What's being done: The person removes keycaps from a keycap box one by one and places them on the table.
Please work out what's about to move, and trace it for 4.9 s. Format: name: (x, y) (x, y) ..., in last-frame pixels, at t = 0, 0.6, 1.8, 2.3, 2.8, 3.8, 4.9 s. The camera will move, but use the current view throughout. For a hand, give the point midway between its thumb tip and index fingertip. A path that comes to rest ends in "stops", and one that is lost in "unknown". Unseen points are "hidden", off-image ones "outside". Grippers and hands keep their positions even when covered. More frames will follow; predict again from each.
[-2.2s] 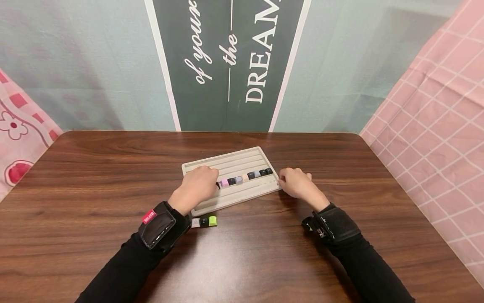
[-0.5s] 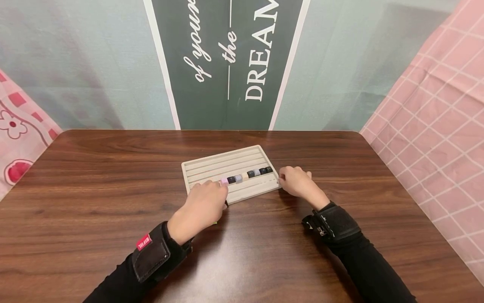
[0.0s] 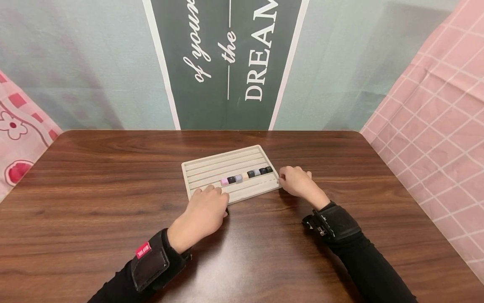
left hand: (227, 213) (225, 219) (222, 220) (222, 221) (222, 219) (216, 204) (210, 187)

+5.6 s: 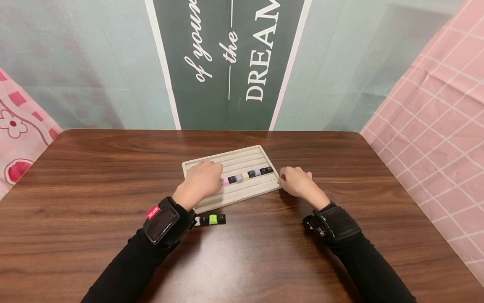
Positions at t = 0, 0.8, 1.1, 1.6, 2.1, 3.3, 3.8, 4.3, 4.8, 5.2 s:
pink keycap: (225, 181) (225, 181) (225, 181) hidden hidden (227, 183) (227, 186) (227, 192) (230, 198) (232, 205)
left hand: (222, 181) (225, 181) (226, 181) (226, 181) (227, 181) (225, 185) (227, 189) (227, 195) (229, 200) (234, 207)

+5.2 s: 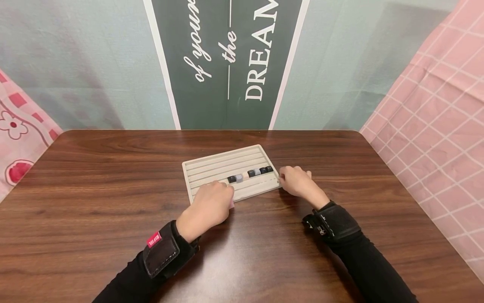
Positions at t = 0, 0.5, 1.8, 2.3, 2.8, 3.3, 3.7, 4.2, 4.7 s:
pink keycap: (232, 205) (236, 213) (235, 217) (233, 217) stops
left hand: (234, 206) (237, 213) (235, 217) (233, 218) (231, 217) (231, 214) (228, 210) (222, 203) (215, 197)

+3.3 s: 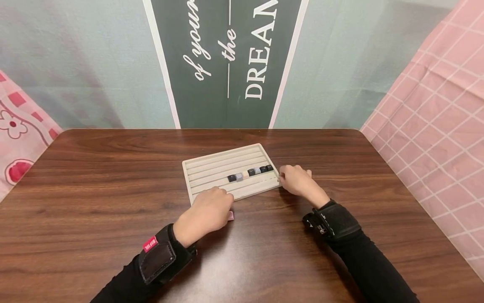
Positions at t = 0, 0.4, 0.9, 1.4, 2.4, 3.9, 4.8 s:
left hand: (231, 213) (228, 209) (222, 202) (215, 196) (216, 184) (223, 177) (231, 177)

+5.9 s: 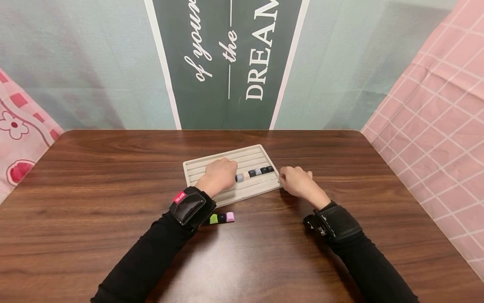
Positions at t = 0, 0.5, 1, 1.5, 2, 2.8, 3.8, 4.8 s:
black keycap: (236, 179) (235, 179) (232, 178) (231, 180) (231, 187) (242, 202) hidden hidden
left hand: (234, 177) (234, 177) (230, 177) (229, 182) (230, 190) (242, 203) (244, 213) (244, 214)

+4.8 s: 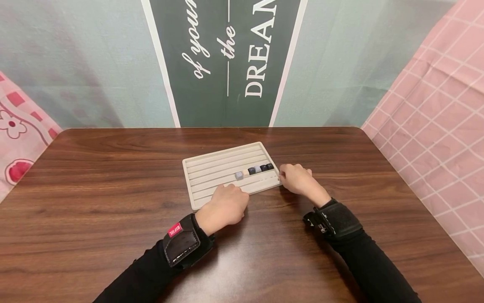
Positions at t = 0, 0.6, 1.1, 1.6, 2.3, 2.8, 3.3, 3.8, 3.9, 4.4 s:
left hand: (244, 213) (243, 214) (239, 207) (229, 203) (201, 192) (190, 189) (192, 193) stops

